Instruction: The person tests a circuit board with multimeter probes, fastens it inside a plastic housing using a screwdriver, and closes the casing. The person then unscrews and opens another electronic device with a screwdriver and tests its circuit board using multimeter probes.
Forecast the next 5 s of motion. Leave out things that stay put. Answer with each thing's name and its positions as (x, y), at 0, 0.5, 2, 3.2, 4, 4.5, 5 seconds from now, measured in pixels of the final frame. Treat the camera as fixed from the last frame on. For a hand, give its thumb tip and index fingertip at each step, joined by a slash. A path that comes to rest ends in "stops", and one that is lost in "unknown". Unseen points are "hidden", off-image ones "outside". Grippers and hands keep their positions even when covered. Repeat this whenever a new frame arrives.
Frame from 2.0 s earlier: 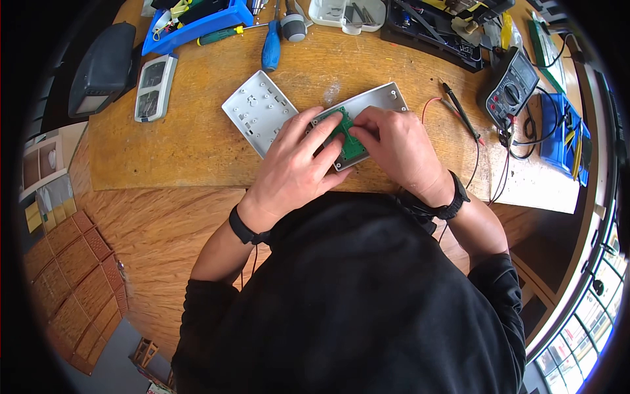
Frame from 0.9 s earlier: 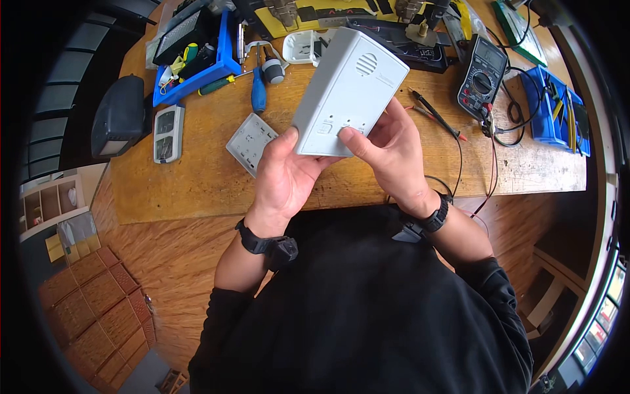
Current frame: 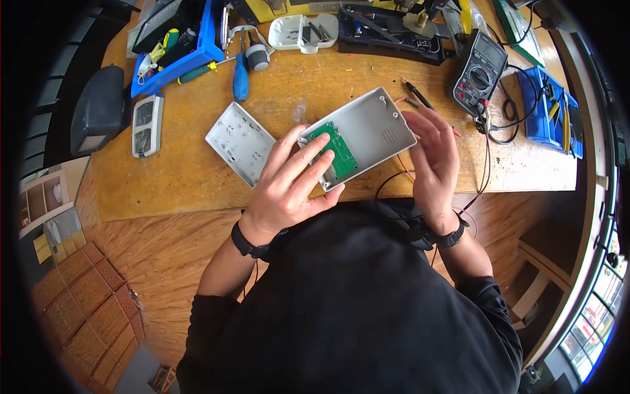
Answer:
grey plastic housing with speaker grille: (358, 138) (345, 143) (338, 150) stops
green circuit board: (332, 153) (324, 153) (314, 157) stops
left hand: (333, 180)/(327, 152) (322, 180)/(320, 156) (320, 185)/(309, 163) (314, 204)/(301, 193) (289, 190)/(277, 178) (294, 190)/(271, 170) (328, 190)/(320, 162)
right hand: (405, 141)/(416, 109) (371, 164)/(366, 152) (296, 29)/(290, 30) (305, 34)/(293, 22) (304, 32)/(304, 28) (349, 42)/(353, 38) (424, 152)/(427, 149)

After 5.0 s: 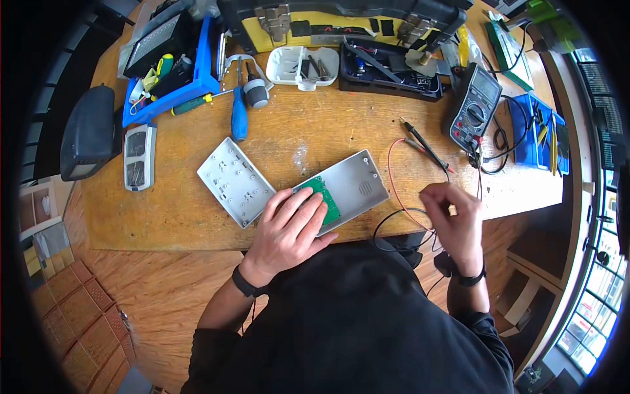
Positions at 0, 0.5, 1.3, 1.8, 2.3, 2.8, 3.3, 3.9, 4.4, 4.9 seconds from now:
tiny screw: hidden (358, 211) (346, 220) (337, 190) (322, 179) (320, 182) (320, 183) (318, 177) stops
left hand: (330, 232)/(323, 207) (327, 231)/(323, 212) (340, 223)/(341, 219) (334, 236)/(314, 212) (332, 240)/(311, 211) (329, 237)/(311, 212) (326, 234)/(312, 212) (318, 224)/(314, 210) stops
right hand: (423, 196)/(426, 193) (364, 216)/(366, 210) (347, 224)/(345, 218) (340, 201)/(341, 192) (322, 186)/(323, 178) (323, 187)/(319, 176) (326, 190)/(320, 176) (415, 193)/(417, 183) (449, 169)/(454, 158) (437, 169)/(441, 158)

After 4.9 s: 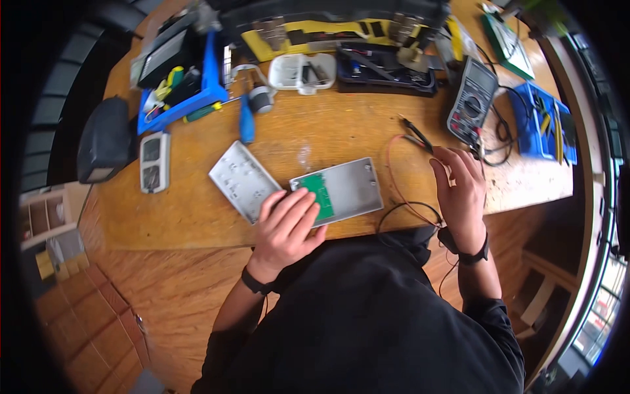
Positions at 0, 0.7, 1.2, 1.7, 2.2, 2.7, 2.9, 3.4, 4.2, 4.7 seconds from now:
blue-handled screwdriver: (246, 117) (246, 117) (235, 117) (396, 185) (362, 183) (353, 183) (352, 182) (349, 184) (323, 174) (315, 174)
right hand: (435, 161)/(437, 149) (267, 108)/(254, 103) (245, 119)/(225, 113) (390, 202)/(413, 155) (350, 198)/(358, 158) (343, 197)/(347, 160) (342, 195)/(344, 159) (339, 198)/(340, 162) (307, 187)/(300, 166) (310, 183)/(293, 164)

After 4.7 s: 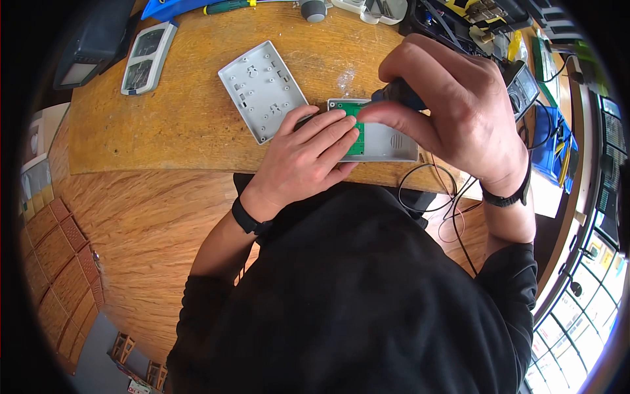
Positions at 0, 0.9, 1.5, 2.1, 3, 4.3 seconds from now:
blue-handled screwdriver: (398, 95) (397, 93) (397, 92) (400, 100) (396, 89) (478, 137)
left hand: (346, 159)/(353, 135) (346, 158)/(355, 133) (346, 157)/(354, 134) (347, 157)/(355, 134) (347, 157)/(355, 134) outside
right hand: (389, 102)/(386, 70) (391, 103)/(380, 63) (389, 110)/(380, 65) (405, 115)/(395, 78) (388, 100)/(374, 60) (500, 111)/(481, 104)

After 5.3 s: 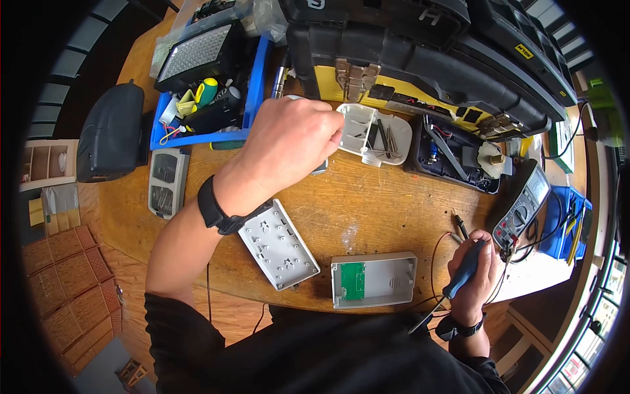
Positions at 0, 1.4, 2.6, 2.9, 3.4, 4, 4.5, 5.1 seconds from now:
blue-handled screwdriver: (463, 272) (464, 282) (445, 284) (443, 287) (435, 284) (429, 286) stops
small white parts tray: (372, 136) (380, 157) (381, 163) (381, 157) (381, 154) (382, 148) (380, 146) (374, 145)
left hand: (333, 133)/(330, 129) (368, 125)/(358, 129) (369, 132)/(360, 131) (361, 128)/(350, 129) (364, 126)/(353, 124) (367, 128)/(370, 119) (362, 126)/(359, 120) (348, 122)/(348, 118)
right hand: (488, 241)/(472, 235) (492, 253)/(474, 242) (470, 257)/(452, 247) (465, 257)/(448, 249) (457, 257)/(443, 247) (444, 262)/(438, 252) stops

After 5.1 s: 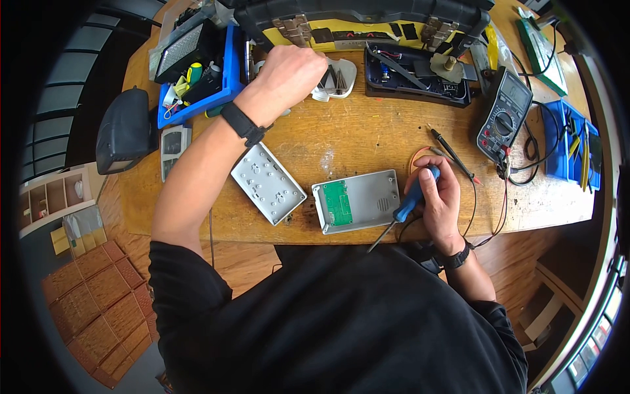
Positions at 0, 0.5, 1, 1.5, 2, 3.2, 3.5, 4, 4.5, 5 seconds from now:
blue-handled screwdriver: (412, 198) (413, 198) (411, 198) (411, 198) (411, 198) (456, 202) (454, 213) stops
small white parts tray: (330, 78) (329, 75) (326, 76) (323, 76) (323, 78) (314, 101) stops
tiny screw: hidden hidden hidden hidden hidden (332, 187) (335, 202) (342, 209) (344, 206) (340, 203)
left hand: (307, 68)/(308, 65) (304, 74)/(302, 71) (293, 82)/(293, 78) (293, 87)/(291, 81) (291, 85)/(289, 83) (321, 188)/(334, 185) (321, 204)/(332, 201) (325, 207)/(340, 204) (327, 207)/(342, 201) (323, 204)/(337, 196)
right hand: (419, 170)/(415, 164) (423, 169)/(415, 163) (418, 170)/(414, 165) (418, 169)/(414, 163) (415, 172)/(413, 164) (492, 206)/(487, 185) (488, 226)/(489, 202) (490, 227)/(491, 205) (489, 230)/(492, 206) (487, 234)/(490, 208)

